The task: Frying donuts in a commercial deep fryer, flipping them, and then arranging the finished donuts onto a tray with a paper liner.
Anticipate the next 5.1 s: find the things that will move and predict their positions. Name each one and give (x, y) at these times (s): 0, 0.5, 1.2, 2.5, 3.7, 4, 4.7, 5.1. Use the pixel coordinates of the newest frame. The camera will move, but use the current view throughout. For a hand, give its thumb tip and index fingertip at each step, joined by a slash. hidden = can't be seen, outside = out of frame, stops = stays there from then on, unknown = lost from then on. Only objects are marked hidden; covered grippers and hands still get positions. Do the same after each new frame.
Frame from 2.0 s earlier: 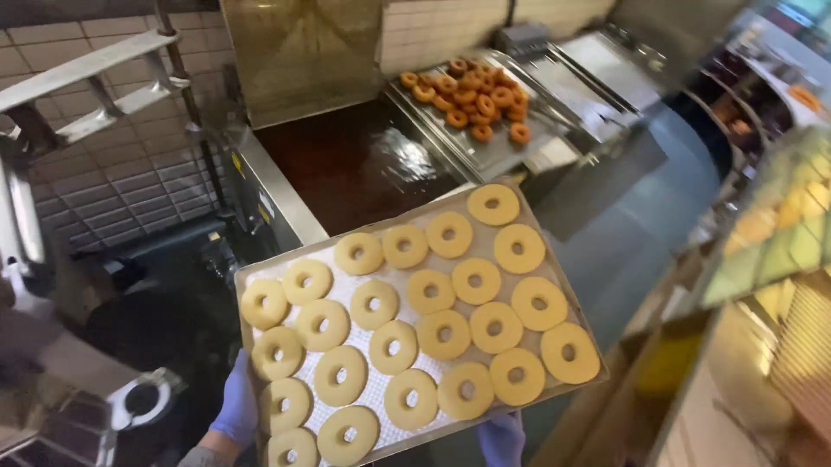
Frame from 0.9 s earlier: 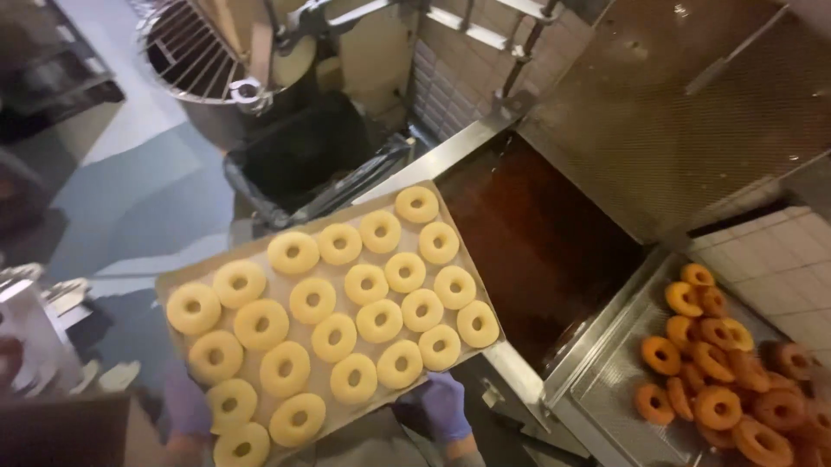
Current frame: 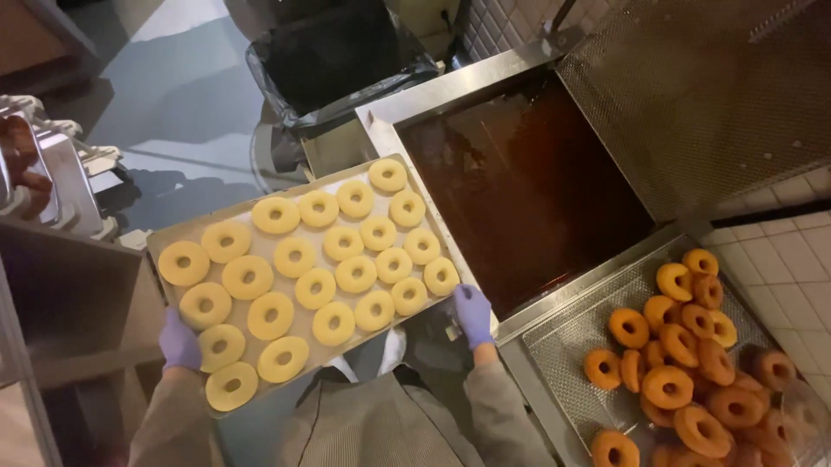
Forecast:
metal baking tray with paper liner: (306, 279) (308, 266) (322, 281) (320, 285) (327, 284) (324, 284) (329, 287) (335, 286)
raw ring donut: (422, 245) (411, 240) (414, 246) (445, 207) stops
raw ring donut: (406, 209) (415, 198) (422, 211) (422, 212) (428, 94) stops
raw ring donut: (387, 175) (374, 168) (399, 176) (397, 176) (397, 173) (370, 151) (367, 131) (440, 179)
raw ring donut: (355, 198) (334, 194) (363, 201) (363, 199) (361, 192) stops
raw ring donut: (393, 265) (403, 254) (408, 267) (409, 269) stops
raw ring donut: (318, 209) (326, 197) (334, 211) (334, 212) (338, 212) stops
raw ring donut: (343, 244) (353, 233) (359, 245) (359, 248) (362, 247) stops
raw ring donut: (356, 274) (366, 263) (371, 277) (372, 279) (375, 277) stops
raw ring donut: (275, 215) (284, 203) (292, 217) (291, 220) (297, 218) stops
raw ring donut: (293, 256) (305, 244) (311, 259) (312, 262) (315, 259) stops
raw ring donut: (440, 275) (444, 266) (455, 280) (452, 280) (456, 281) stops
raw ring donut: (409, 296) (419, 284) (424, 300) stops
raw ring donut: (374, 310) (386, 297) (390, 314) (392, 315) stops
raw ring donut: (316, 288) (327, 276) (332, 290) (333, 294) (336, 291) stops
raw ring donut: (334, 323) (347, 312) (350, 325) (351, 329) stops
raw ring donut: (226, 240) (236, 229) (244, 242) (242, 246) (247, 242) stops
raw ring donut: (247, 276) (258, 265) (265, 279) (266, 283) (269, 279) stops
raw ring donut: (270, 315) (283, 304) (288, 317) (289, 321) (291, 318) stops
raw ring donut: (183, 262) (194, 252) (202, 263) (200, 267) (205, 263) stops
raw ring donut: (205, 305) (217, 294) (223, 306) (223, 311) (226, 307) stops
raw ring donut: (219, 346) (234, 335) (239, 347) stops
raw ring donut: (283, 358) (297, 346) (300, 361) (302, 364) stops
raw ring donut: (231, 385) (246, 373) (250, 387) (251, 392) stops
left hand: (183, 312)/(184, 307) (196, 304)/(197, 300) (198, 313)/(195, 302) (192, 315)/(201, 317) (196, 310)/(207, 315) (195, 310)/(212, 320) (203, 319)/(205, 318) (203, 314)/(207, 315)
right hand: (455, 286)/(455, 289) (453, 244)/(457, 238) (426, 244)/(433, 237) (450, 219)/(453, 212) (467, 195)/(469, 188) (423, 177)/(420, 180) (435, 176)/(449, 167) (466, 195)/(467, 192)

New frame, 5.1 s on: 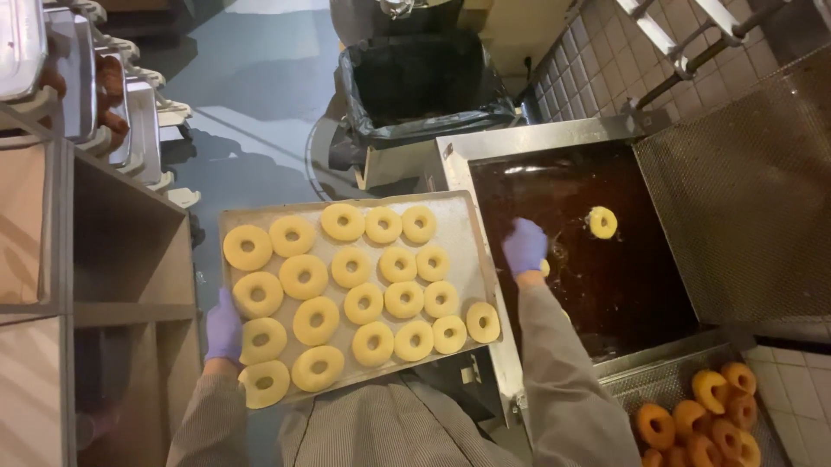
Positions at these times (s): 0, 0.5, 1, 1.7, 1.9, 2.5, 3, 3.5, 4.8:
raw ring donut: (418, 223) (414, 221) (519, 247) (544, 337) stops
raw ring donut: (431, 263) (425, 262) (430, 260) (429, 269) (473, 264) (592, 197) stops
raw ring donut: (440, 298) (434, 297) (439, 295) (437, 299) (440, 299) (442, 299) (452, 299) hidden (585, 250)
raw ring donut: (382, 224) (378, 223) (379, 222) (380, 226) (382, 228) (382, 227) (384, 223) (377, 226) (415, 286)
raw ring donut: (397, 265) (396, 261) (395, 262) (395, 265) (396, 266) (397, 266) (397, 263) (392, 265) (411, 290)
left hand: (230, 294)/(233, 296) (226, 289)/(236, 304) (226, 290)/(234, 301) (218, 290)/(234, 307) (221, 293)/(231, 304) (222, 293)/(233, 304) (218, 289)/(230, 302) (214, 288)/(228, 299) (223, 297)/(235, 305)
right hand: (509, 235)/(511, 231) (414, 222)/(421, 215) (516, 240)/(520, 232) (428, 261)/(437, 252) (466, 253)/(477, 236) (464, 262)/(466, 254) (447, 295)/(453, 286) (516, 249)/(520, 239) (421, 268)/(425, 254)

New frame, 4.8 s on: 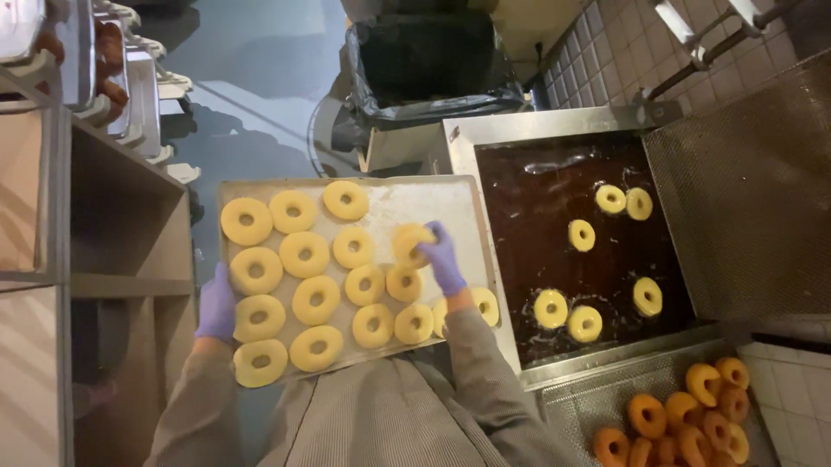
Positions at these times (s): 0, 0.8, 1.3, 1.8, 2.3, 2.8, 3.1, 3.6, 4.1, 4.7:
metal baking tray with paper liner: (357, 276) (360, 270) (353, 270) (359, 266) (359, 263) (360, 264) (351, 271) (347, 277) (335, 272) (326, 270)
raw ring donut: (413, 241) (552, 192) stops
raw ring donut: (409, 254) (490, 313) stops
raw ring donut: (404, 283) (404, 275) (473, 244) (585, 248) stops
raw ring donut: (345, 200) (345, 196) (339, 192) (339, 191) (318, 190) (332, 240) (456, 224) (604, 202) stops
raw ring donut: (353, 246) (353, 242) (343, 236) (339, 236) (318, 237) (315, 248) (442, 231) (570, 265) stops
raw ring donut: (484, 306) (482, 300) (472, 297) (462, 297) (451, 298) (459, 297) (461, 296) (473, 307) (462, 311) (515, 286)
raw ring donut: (441, 318) (446, 317) (440, 308) (434, 312) (434, 307) (435, 301) (437, 309) (441, 318) (438, 313) (432, 316)
raw ring donut: (414, 323) (417, 318) (409, 316) (409, 319) (403, 320) (398, 321) (410, 317) (410, 324) (405, 320) (399, 324)
raw ring donut: (373, 326) (377, 320) (372, 321) (373, 321) (371, 319) (372, 319) (374, 320) (371, 325) (364, 324) (356, 326)
raw ring donut: (292, 211) (294, 208) (291, 205) (299, 203) (289, 203) (292, 204) (291, 205) (290, 209) (278, 209) (273, 209)
raw ring donut: (304, 253) (306, 250) (302, 248) (309, 246) (303, 246) (305, 247) (303, 249) (301, 254) (291, 252) (284, 253)
raw ring donut: (316, 298) (319, 296) (315, 295) (320, 292) (316, 293) (316, 293) (317, 295) (313, 300) (304, 299) (297, 299)
raw ring donut: (247, 221) (247, 218) (244, 214) (252, 209) (245, 212) (245, 213) (244, 215) (242, 218) (229, 219) (223, 219)
raw ring donut: (256, 270) (258, 268) (255, 265) (261, 260) (255, 263) (256, 263) (255, 265) (252, 270) (240, 271) (234, 271)
raw ring donut: (258, 318) (262, 315) (258, 312) (262, 308) (258, 312) (259, 311) (259, 314) (254, 319) (244, 319) (236, 319)
raw ring donut: (317, 348) (320, 344) (316, 341) (319, 341) (317, 341) (317, 341) (318, 343) (314, 349) (305, 347) (298, 348)
raw ring donut: (261, 362) (265, 360) (260, 357) (262, 353) (260, 357) (261, 356) (260, 360) (256, 364) (246, 364) (238, 365)
left hand: (221, 266)/(233, 276) (227, 264)/(237, 273) (226, 271)/(228, 268) (233, 266)/(235, 266) (226, 262)/(235, 267) (226, 265)/(235, 272) (226, 271)/(232, 272) (218, 269)/(230, 278) (221, 282)/(217, 278) (203, 270)/(217, 275)
right hand: (421, 249)/(425, 236) (409, 276)/(416, 263) (483, 262)/(495, 239) (424, 215)/(422, 204) (341, 190)/(354, 179) (360, 248)/(360, 231) (463, 231)/(478, 215) (480, 262)/(478, 252) (472, 308)/(465, 300) (523, 288)/(529, 276)

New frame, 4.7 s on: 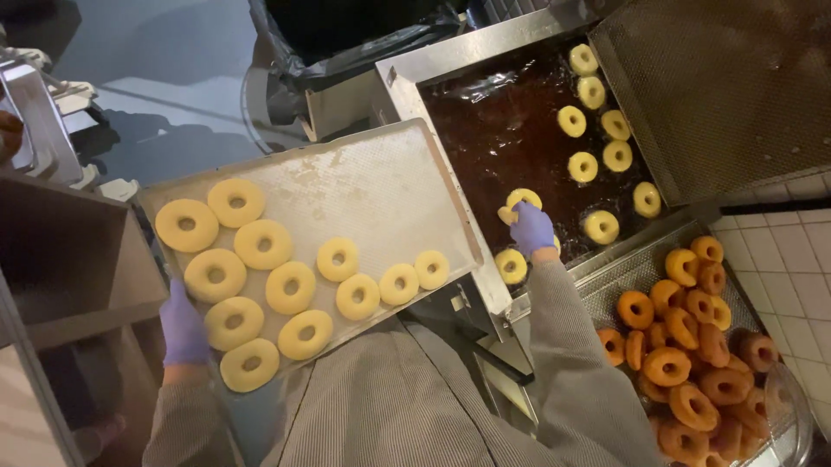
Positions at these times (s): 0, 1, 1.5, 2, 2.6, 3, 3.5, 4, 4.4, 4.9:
metal baking tray with paper liner: (312, 250) (311, 248) (319, 247) (324, 246) (330, 241) (336, 242) (340, 232) stops
raw ring donut: (509, 215) (510, 152) (510, 152) (510, 152) (510, 152) (510, 152) (510, 152) hidden hidden hidden
raw ring donut: (430, 269) (489, 238) (508, 195) (508, 195) (508, 195) (508, 195) (508, 195) hidden hidden hidden
raw ring donut: (399, 284) (402, 277) (395, 273) (387, 275) (372, 219) (505, 161) (503, 136) (503, 136) (503, 136) hidden
raw ring donut: (338, 258) (341, 254) (337, 249) (334, 249) (367, 229) (492, 180) (472, 190) stops
raw ring donut: (357, 297) (360, 295) (361, 292) (363, 292) (367, 287) (368, 287) (359, 291) (229, 193) (257, 178) (472, 174)
raw ring donut: (236, 201) (240, 195) (238, 193) (234, 194) (235, 186) (236, 190) (211, 194) (211, 210) (243, 194) (478, 179)
raw ring donut: (262, 244) (266, 242) (269, 240) (271, 241) (275, 235) (278, 235) (272, 233) (271, 236) (278, 230) (269, 232)
raw ring donut: (290, 287) (292, 286) (296, 284) (299, 284) (302, 278) (306, 279) (303, 275) (305, 277) (309, 272) (300, 274)
raw ring donut: (186, 224) (190, 222) (193, 221) (196, 223) (199, 215) (203, 215) (197, 215) (200, 214) (205, 209) (196, 210)
raw ring donut: (216, 275) (217, 273) (222, 271) (227, 273) (229, 267) (233, 266) (232, 263) (236, 264) (239, 259) (231, 259)
raw ring donut: (234, 322) (236, 321) (242, 319) (247, 320) (250, 314) (253, 313) (259, 309) (264, 307) (265, 304) (258, 304)
raw ring donut: (305, 333) (306, 334) (311, 331) (316, 332) (320, 325) (323, 325) (327, 320) (330, 320) (334, 317) (326, 319)
raw ring donut: (249, 365) (251, 364) (257, 361) (262, 362) (267, 355) (270, 355) (276, 351) (281, 351) (282, 347) (273, 349)
left hand: (182, 282)/(198, 283) (192, 287)/(193, 283) (187, 277)/(206, 281) (189, 278)/(212, 283) (190, 273)/(219, 283) (194, 272)/(221, 280) (205, 273)/(230, 277) (209, 270)/(232, 272) (212, 267)/(237, 274) (204, 266)/(225, 266)
right hand: (513, 218)/(517, 205) (484, 250)/(492, 233) (444, 237)/(446, 228) (410, 281)/(413, 270) (394, 238)/(404, 215) (501, 177)/(510, 155) (373, 288)/(373, 269) (267, 197)/(263, 164) (285, 181)/(293, 155) (471, 144)/(489, 120)

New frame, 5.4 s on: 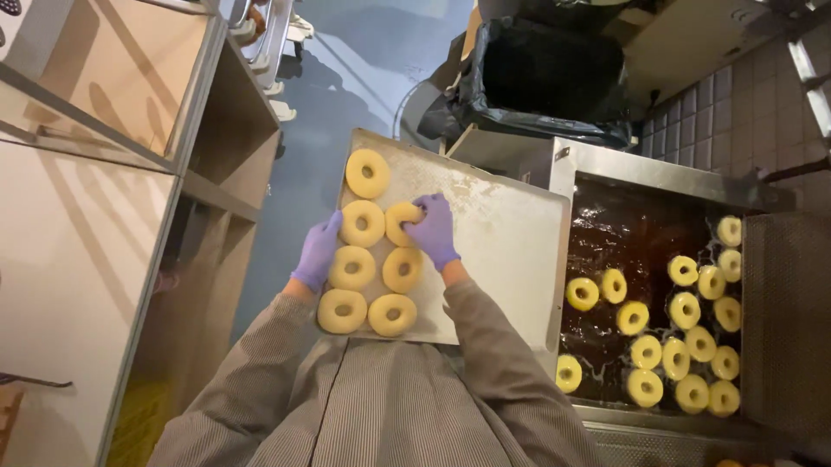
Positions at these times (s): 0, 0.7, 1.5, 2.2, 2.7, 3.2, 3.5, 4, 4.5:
raw ring donut: (404, 223) (426, 272) (627, 286) hidden hidden hidden hidden hidden hidden
raw ring donut: (403, 269) (416, 283) (608, 293) hidden hidden hidden hidden hidden hidden
raw ring donut: (367, 173) (371, 178) (363, 177) (350, 227) (576, 248) (642, 253) stops
raw ring donut: (361, 223) (367, 228) (356, 231) (316, 228) (581, 262) (601, 313) stops
raw ring donut: (352, 267) (355, 272) (350, 271) (347, 268) (355, 275) (357, 276) (359, 287) (427, 330) (475, 327)
raw ring donut: (392, 314) (394, 316) (393, 318) (390, 315) (398, 320) (400, 320) (407, 323) (401, 324) (472, 338)
raw ring donut: (341, 310) (342, 311) (346, 309) (350, 310) (342, 315) (347, 312) (364, 312) (358, 312) (349, 318)
left hand: (338, 214)/(347, 227) (337, 218)/(346, 230) (339, 217)/(353, 219) (342, 219)/(356, 221) (332, 223)/(336, 223) (337, 221)/(346, 222) (354, 223)/(358, 222) (352, 224)/(356, 226) (342, 229)/(349, 229)
right hand: (402, 227)/(410, 209) (430, 282)/(438, 263) (443, 179)/(443, 168) (379, 219)/(379, 190) (556, 244)/(576, 235) (499, 228)/(497, 216) (364, 273)/(366, 249) (438, 304)/(442, 275) (477, 327)/(483, 311)

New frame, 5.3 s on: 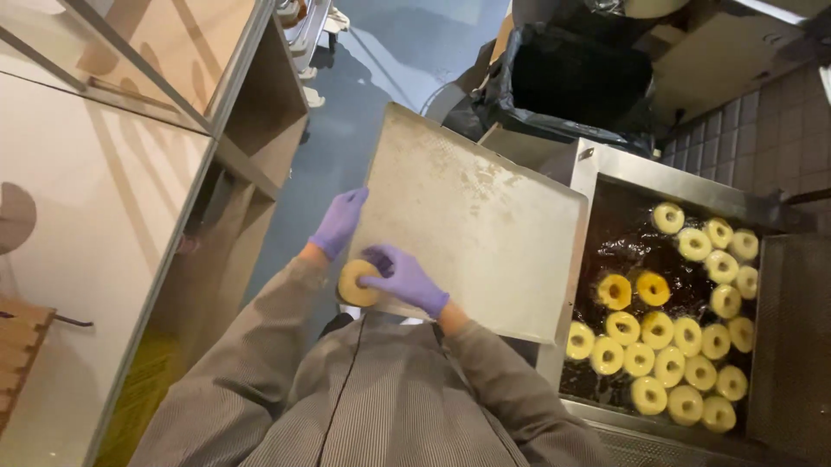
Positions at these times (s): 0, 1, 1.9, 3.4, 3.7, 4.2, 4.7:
metal baking tray with paper liner: (465, 227) (424, 242) (342, 411) hidden hidden hidden hidden
metal tongs: hidden hidden outside outside outside outside (631, 404)
raw ring donut: (360, 282) (598, 297) hidden hidden hidden hidden hidden
left hand: (364, 190)/(367, 193) (321, 192)/(315, 218) (268, 305)/(259, 311) outside (381, 390)/(387, 394) (446, 288)/(456, 295) (490, 223)/(497, 229)
right hand: (371, 276)/(369, 251) (596, 296)/(613, 283) outside outside outside outside (633, 421)/(638, 431)

